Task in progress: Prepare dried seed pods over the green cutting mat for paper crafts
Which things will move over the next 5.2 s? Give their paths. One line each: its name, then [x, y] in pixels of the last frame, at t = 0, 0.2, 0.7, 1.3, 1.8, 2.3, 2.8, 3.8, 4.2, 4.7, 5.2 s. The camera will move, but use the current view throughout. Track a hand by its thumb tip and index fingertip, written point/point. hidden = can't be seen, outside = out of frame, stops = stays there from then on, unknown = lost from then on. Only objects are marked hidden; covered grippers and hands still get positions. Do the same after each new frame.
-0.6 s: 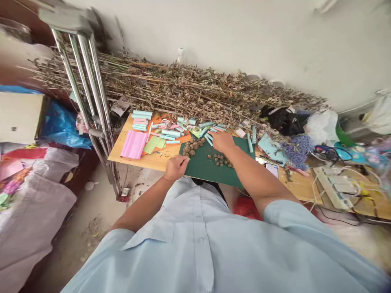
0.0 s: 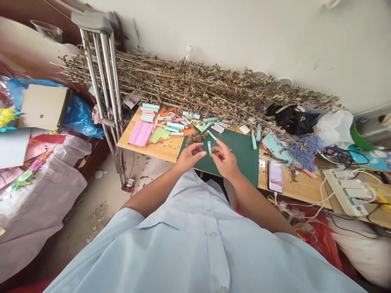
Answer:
light blue paper tube: [210, 147] [211, 159] [224, 179] [217, 173] [221, 173] [220, 175] [219, 175] stops
left hand: [206, 154]/[205, 147] [218, 164]/[216, 160] [228, 185]/[231, 177] [223, 176]/[220, 173] [221, 179]/[215, 175] [219, 178]/[220, 174] [218, 179]/[219, 176] [218, 181]/[220, 178] [216, 179]/[219, 178] [218, 179]/[216, 174] [221, 180]/[219, 177]
right hand: [212, 155]/[216, 140] [215, 167]/[218, 152] [224, 180]/[219, 176] [220, 180]/[217, 176] [221, 175]/[221, 170] [218, 177]/[217, 172] [217, 177]/[215, 173] [218, 179]/[216, 175] [219, 180]/[216, 176] [224, 180]/[224, 177] [218, 181]/[217, 177]

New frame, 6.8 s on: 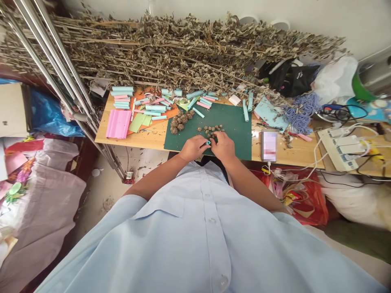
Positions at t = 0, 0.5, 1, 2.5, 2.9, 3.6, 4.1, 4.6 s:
small brown dried seed pod: [213, 137] [216, 138] [209, 142] [209, 143] [209, 143] [209, 143] [209, 144] hidden
right hand: [212, 140]/[212, 135] [217, 140]/[217, 137] [212, 143]/[209, 143] [212, 143]/[209, 146] [212, 143]/[210, 147] [212, 144]/[206, 144] [210, 143]/[208, 146] [209, 145]/[210, 143]

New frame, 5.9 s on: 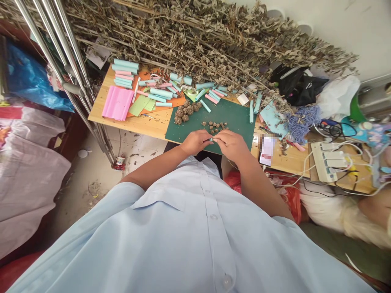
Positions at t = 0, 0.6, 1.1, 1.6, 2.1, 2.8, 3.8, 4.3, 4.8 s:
right hand: [216, 139]/[212, 141] [216, 139]/[213, 142] [217, 139]/[212, 140] [219, 138]/[215, 135] [217, 139]/[213, 139] [216, 140]/[211, 139] [229, 137]/[229, 133] [227, 138]/[228, 135] [227, 138]/[228, 137]

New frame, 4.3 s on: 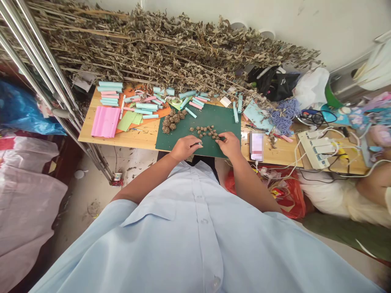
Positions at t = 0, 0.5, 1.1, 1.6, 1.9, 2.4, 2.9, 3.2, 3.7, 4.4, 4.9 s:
small brown dried seed pod: [217, 138] [218, 142] [203, 144] [201, 145] [201, 144] [201, 144] [202, 143] hidden hidden hidden hidden
right hand: [217, 140]/[218, 137] [216, 141]/[217, 140] [205, 145]/[203, 143] [205, 145]/[201, 147] stops

